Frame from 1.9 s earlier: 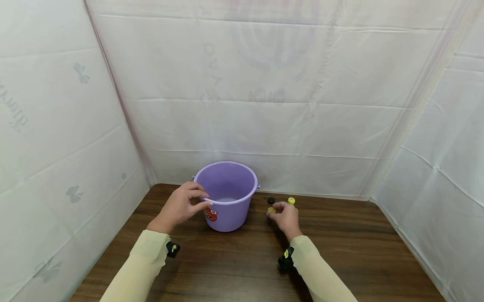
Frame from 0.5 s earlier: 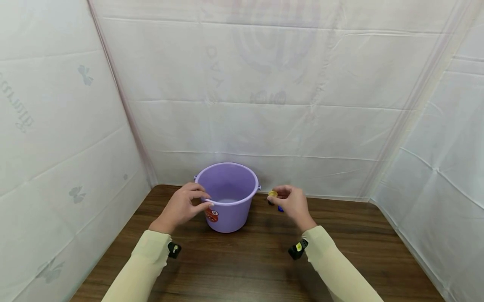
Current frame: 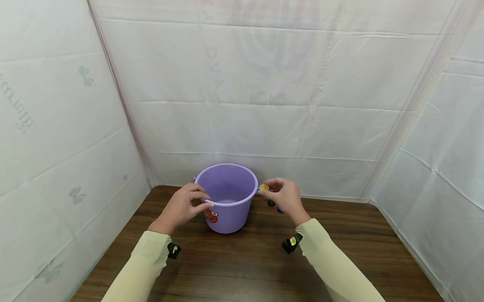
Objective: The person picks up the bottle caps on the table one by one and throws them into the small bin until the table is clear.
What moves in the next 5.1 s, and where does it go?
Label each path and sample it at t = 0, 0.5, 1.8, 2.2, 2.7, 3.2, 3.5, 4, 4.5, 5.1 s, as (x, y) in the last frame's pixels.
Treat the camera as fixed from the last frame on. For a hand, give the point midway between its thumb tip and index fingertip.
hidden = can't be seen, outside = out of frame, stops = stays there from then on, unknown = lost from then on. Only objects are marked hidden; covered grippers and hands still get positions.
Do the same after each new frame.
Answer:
golden bottle cap: (264, 188) (256, 183) (241, 179) (239, 179) (237, 178) hidden hidden hidden hidden hidden
right hand: (256, 189) (247, 184) (232, 180) (230, 180) (229, 179) (230, 175) (234, 176) (248, 176) (262, 181) (271, 192)

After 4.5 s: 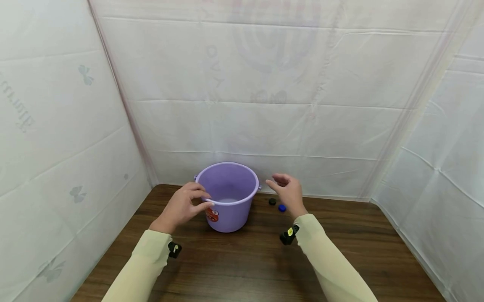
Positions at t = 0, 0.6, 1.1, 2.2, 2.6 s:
right hand: (263, 180) (272, 191) (275, 199) (276, 207) (276, 207)

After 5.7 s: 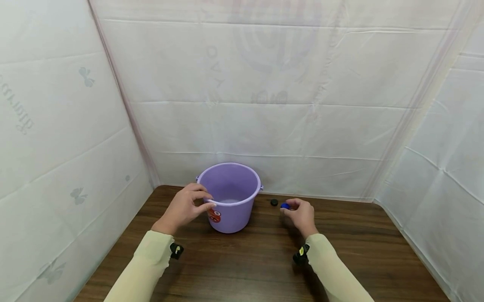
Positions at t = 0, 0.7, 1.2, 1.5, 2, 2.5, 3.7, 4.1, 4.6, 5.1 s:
blue bottle cap: (285, 206) (275, 198) (270, 190) (264, 185) (255, 182) (248, 180) (243, 180) (243, 179) (241, 180) hidden
right hand: (277, 207) (268, 199) (262, 191) (257, 187) (247, 183) (240, 182) (235, 181) (234, 181) (233, 182) (234, 175)

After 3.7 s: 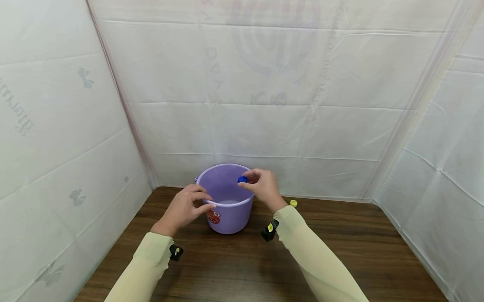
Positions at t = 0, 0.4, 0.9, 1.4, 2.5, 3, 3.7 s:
right hand: (234, 182) (234, 182) (232, 183) (233, 176) (253, 176) (271, 182) (284, 196)

